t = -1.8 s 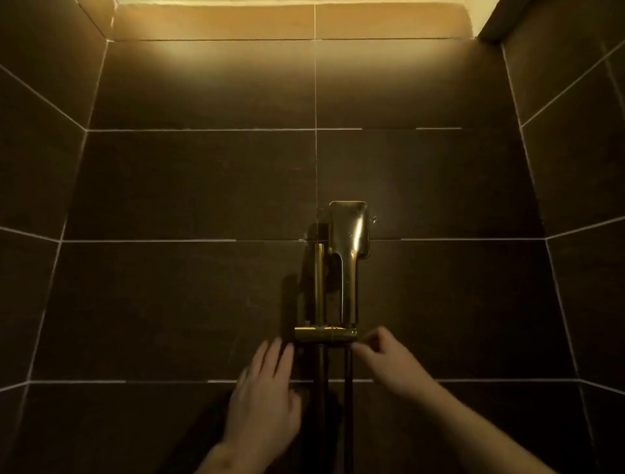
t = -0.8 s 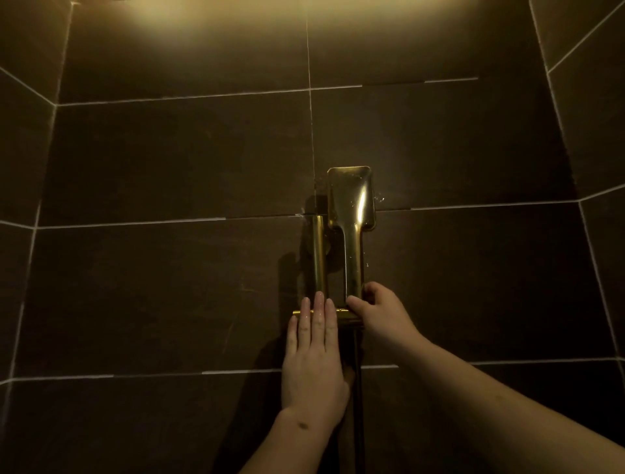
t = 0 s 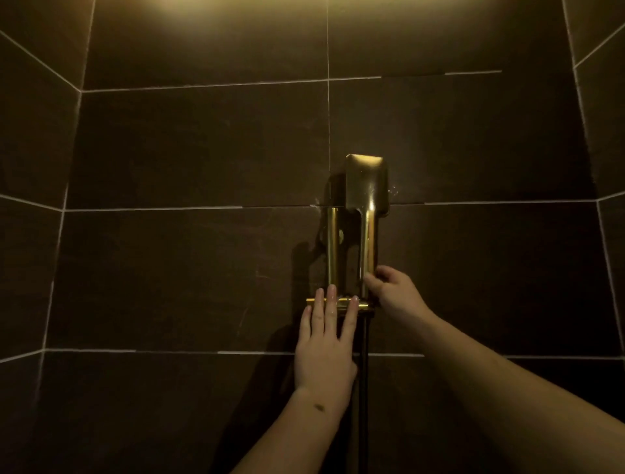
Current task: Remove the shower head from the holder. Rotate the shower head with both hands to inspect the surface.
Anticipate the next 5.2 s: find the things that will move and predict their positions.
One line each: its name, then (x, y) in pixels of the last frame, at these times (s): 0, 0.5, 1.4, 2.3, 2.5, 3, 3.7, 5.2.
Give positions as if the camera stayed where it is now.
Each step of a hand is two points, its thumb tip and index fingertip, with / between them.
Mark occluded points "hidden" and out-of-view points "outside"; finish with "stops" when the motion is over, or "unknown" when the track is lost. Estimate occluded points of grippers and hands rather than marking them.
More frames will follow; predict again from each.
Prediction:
rectangular metal shower head: (368, 203) (383, 211) outside outside outside outside outside outside
flexible metal shower hose: (363, 410) (404, 422) hidden hidden hidden hidden hidden hidden
left hand: (355, 350)/(354, 290) (361, 356)/(352, 293) outside outside outside outside outside outside
right hand: (365, 276)/(369, 267) (396, 296)/(389, 287) outside outside outside outside outside outside

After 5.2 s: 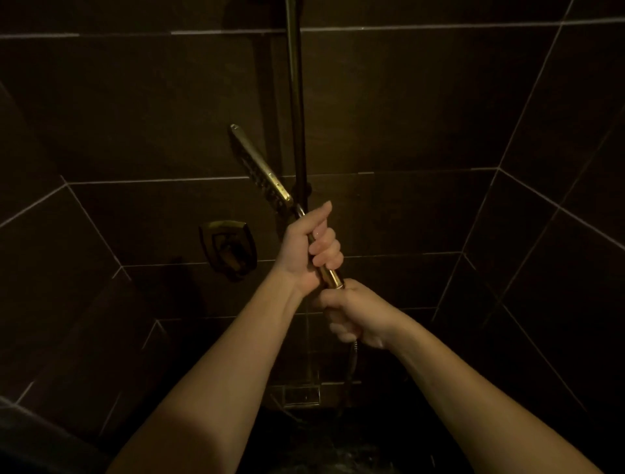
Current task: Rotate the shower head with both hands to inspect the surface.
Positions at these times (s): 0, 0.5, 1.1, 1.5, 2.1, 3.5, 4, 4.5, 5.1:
rectangular metal shower head: (282, 193) (281, 201) (307, 192) (294, 207) (273, 195) (306, 180) (301, 178) (313, 168) (307, 173)
flexible metal shower hose: (352, 371) (350, 378) (348, 374) (345, 373) (345, 368) (347, 368) (344, 362) (339, 361) (330, 356)
left hand: (332, 207)/(319, 236) (319, 211)/(316, 240) (331, 209)/(322, 238) (318, 211)/(336, 224) (320, 199)/(318, 226) (335, 192)/(344, 210) (344, 186)/(344, 212) (324, 187)/(356, 201) (343, 196)/(338, 209)
right hand: (314, 306)/(324, 301) (309, 313)/(322, 307) (310, 311)/(315, 308) (312, 308)/(324, 304) (305, 304)/(318, 298) (314, 300)/(329, 298) (317, 288)/(329, 291) (311, 290)/(328, 289) (308, 290)/(316, 288)

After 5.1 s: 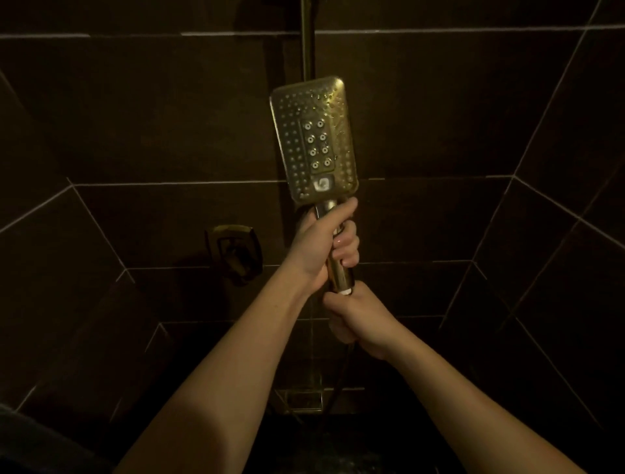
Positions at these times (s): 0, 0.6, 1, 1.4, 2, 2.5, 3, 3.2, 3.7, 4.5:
rectangular metal shower head: (321, 182) (357, 185) (339, 188) (334, 187) (322, 209) (301, 217) (301, 195) (300, 157) (283, 18) outside
flexible metal shower hose: (343, 375) (341, 375) (342, 376) (351, 373) (380, 372) (421, 380) (387, 337) (367, 327) (385, 219) (353, 68)
left hand: (359, 207)/(354, 221) (363, 218)/(362, 204) (352, 201)/(374, 225) (349, 210)/(358, 212) (352, 222)/(345, 222) (332, 235)/(328, 248) (340, 209)/(334, 219) (343, 176)/(328, 198) (323, 74)/(307, 80) outside
right hand: (319, 303)/(328, 302) (320, 300)/(328, 304) (319, 301)/(320, 302) (331, 292)/(333, 293) (343, 300)/(344, 303) (388, 317)/(386, 313) (366, 267)/(366, 271) (377, 207)/(379, 216) (396, 48)/(397, 60) outside

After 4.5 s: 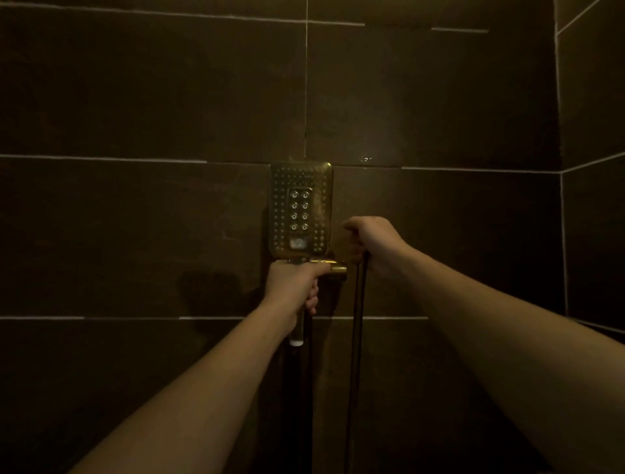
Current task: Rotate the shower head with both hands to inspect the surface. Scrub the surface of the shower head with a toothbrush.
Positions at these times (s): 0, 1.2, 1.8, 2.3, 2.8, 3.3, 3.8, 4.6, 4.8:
rectangular metal shower head: (299, 241) (292, 239) outside hidden hidden outside outside outside outside
flexible metal shower hose: (354, 376) (330, 389) outside stops
left hand: (329, 267)/(321, 278) (330, 265)/(319, 281) outside unknown
right hand: (344, 228)/(348, 231) (334, 258)/(320, 258) outside unknown

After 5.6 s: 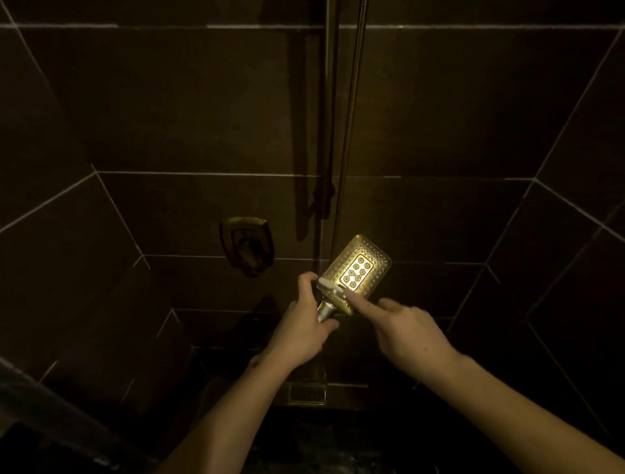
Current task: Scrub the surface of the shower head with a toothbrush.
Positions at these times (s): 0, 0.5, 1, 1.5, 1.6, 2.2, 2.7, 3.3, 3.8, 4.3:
rectangular metal shower head: (345, 288) (346, 300) (340, 301) (343, 307) (348, 304) (347, 313) (355, 319) (358, 321) (355, 331) (350, 338)
white toothbrush: (353, 298) (366, 297) (391, 272) (370, 289) (351, 317) (391, 281) (398, 294) (365, 346) (381, 324) (381, 338)
left hand: (336, 320)/(325, 274) (339, 331)/(326, 279) (333, 329)/(324, 285) (337, 335)/(328, 288) (338, 336)/(330, 288) (340, 340)/(332, 297) (350, 346)/(341, 304) (347, 347)/(345, 306) (330, 344)/(356, 301) (326, 352)/(352, 309)
right hand: (370, 316)/(347, 276) (383, 317)/(361, 276) (404, 294)/(388, 255) (384, 311)/(366, 270) (368, 337)/(346, 296) (402, 304)/(389, 262) (407, 321)/(397, 276) (382, 373)/(356, 328) (402, 337)/(365, 308) (397, 346)/(360, 318)

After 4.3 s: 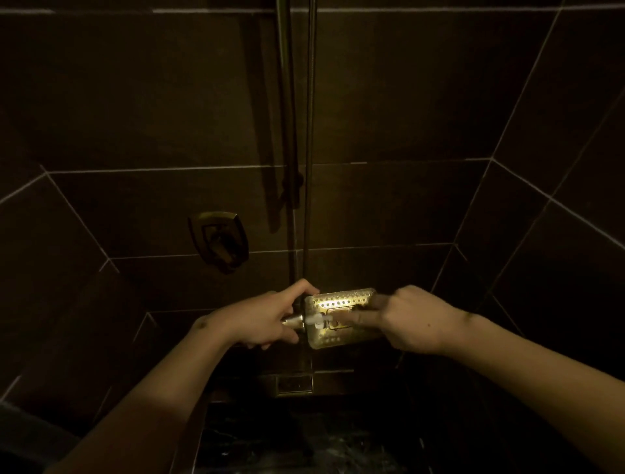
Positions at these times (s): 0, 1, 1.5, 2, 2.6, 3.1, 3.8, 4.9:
rectangular metal shower head: (321, 322) (309, 292) (301, 289) (291, 290) (293, 296) (295, 284) (288, 300) (301, 335)
white toothbrush: (347, 318) (373, 274) (363, 276) (340, 312) (359, 273) (373, 280) (373, 292) (374, 280)
left hand: (298, 338)/(322, 294) (312, 322)/(290, 276) (304, 319)/(283, 277) (295, 318)/(274, 275) (296, 324)/(276, 281) (297, 313)/(277, 266) (276, 322)/(287, 262) (286, 356)/(304, 297)
right hand: (365, 325)/(327, 302) (388, 295)/(372, 253) (380, 298)/(361, 257) (360, 335)/(338, 293) (377, 302)/(355, 256) (386, 306)/(367, 265) (398, 294)/(358, 286) (399, 282)/(357, 271)

